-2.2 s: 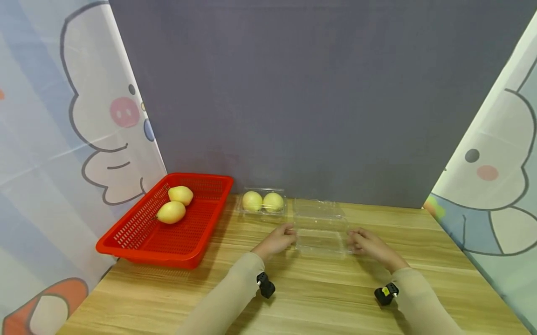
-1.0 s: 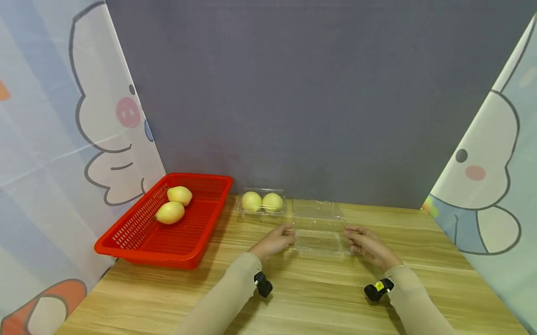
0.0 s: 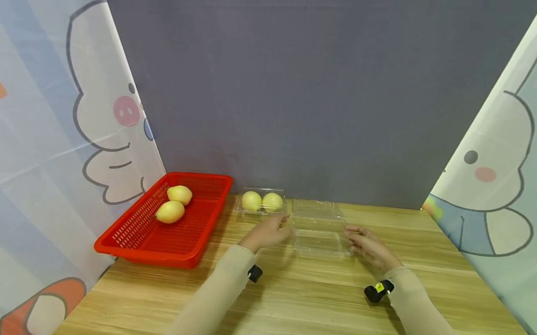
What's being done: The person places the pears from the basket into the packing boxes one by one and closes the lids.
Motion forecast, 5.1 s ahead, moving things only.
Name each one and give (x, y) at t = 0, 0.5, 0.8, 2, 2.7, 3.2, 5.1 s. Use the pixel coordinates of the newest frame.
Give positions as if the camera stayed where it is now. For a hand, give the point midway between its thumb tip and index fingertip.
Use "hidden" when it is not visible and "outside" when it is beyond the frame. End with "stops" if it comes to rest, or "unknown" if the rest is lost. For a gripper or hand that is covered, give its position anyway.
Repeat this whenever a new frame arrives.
left hand: (292, 224) (282, 210) (272, 202) (206, 178) (188, 191) (177, 201) unknown

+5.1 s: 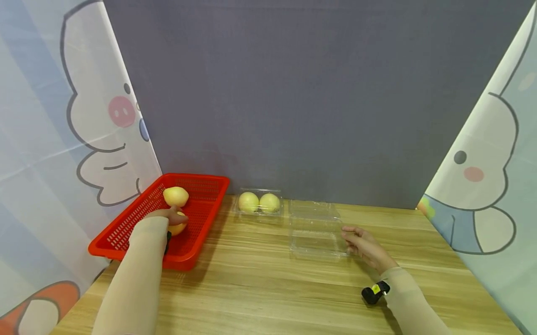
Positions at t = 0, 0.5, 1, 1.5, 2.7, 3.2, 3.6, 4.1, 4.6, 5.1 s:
yellow pear: hidden (177, 224) (181, 218) (186, 211) (203, 200) (220, 201) (238, 202) (256, 205) (276, 211) (300, 214)

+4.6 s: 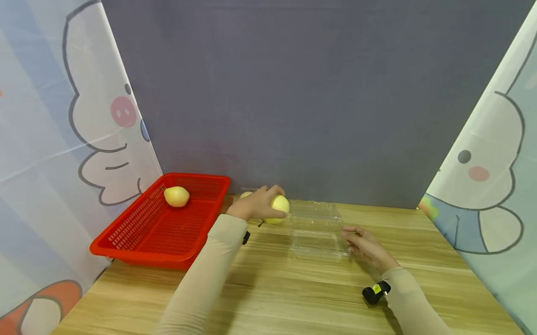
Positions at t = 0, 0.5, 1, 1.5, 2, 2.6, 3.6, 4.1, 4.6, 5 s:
yellow pear: (277, 209) (301, 212) (314, 217) (324, 224) (328, 229) (328, 233) stops
left hand: (285, 208) (310, 210) (323, 213) (334, 219) (337, 224) (337, 227) (334, 227) (330, 224) (327, 222) (320, 218)

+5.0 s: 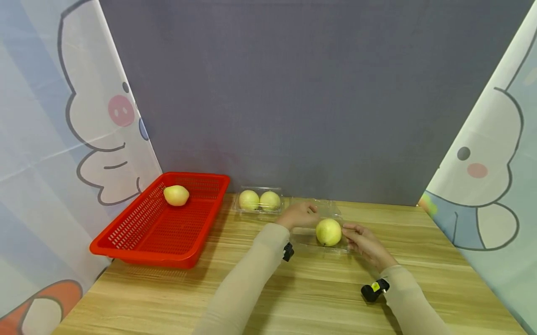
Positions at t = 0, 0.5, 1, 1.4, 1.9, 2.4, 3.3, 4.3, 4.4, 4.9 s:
left hand: (321, 217) (301, 201) (269, 185) (242, 179) (209, 182) (191, 190) (177, 197) stops

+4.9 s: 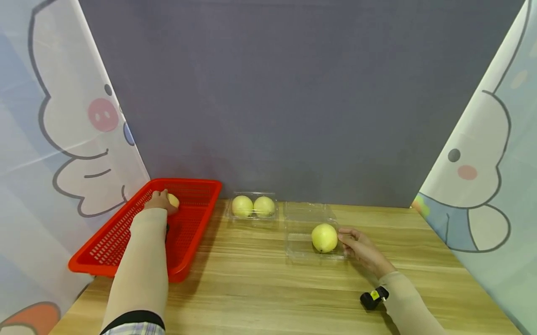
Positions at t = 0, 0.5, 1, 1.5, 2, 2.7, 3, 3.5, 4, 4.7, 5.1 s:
yellow pear: (168, 204) (175, 212) (178, 215) (179, 216) (181, 216) (185, 208) (187, 208) (191, 204) (204, 198) (227, 202) (245, 208)
left hand: (164, 203) (170, 212) (174, 217) (176, 217) (178, 215) (184, 208) (186, 208) (191, 202) (204, 196) (228, 202) (248, 208)

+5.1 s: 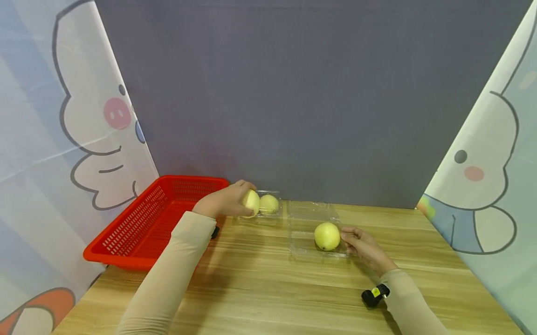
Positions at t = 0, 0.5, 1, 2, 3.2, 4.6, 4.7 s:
yellow pear: (248, 203) (267, 209) (286, 219) (305, 234) (304, 239) stops
left hand: (252, 204) (271, 212) (293, 222) (314, 236) (316, 243) (289, 230) (289, 233)

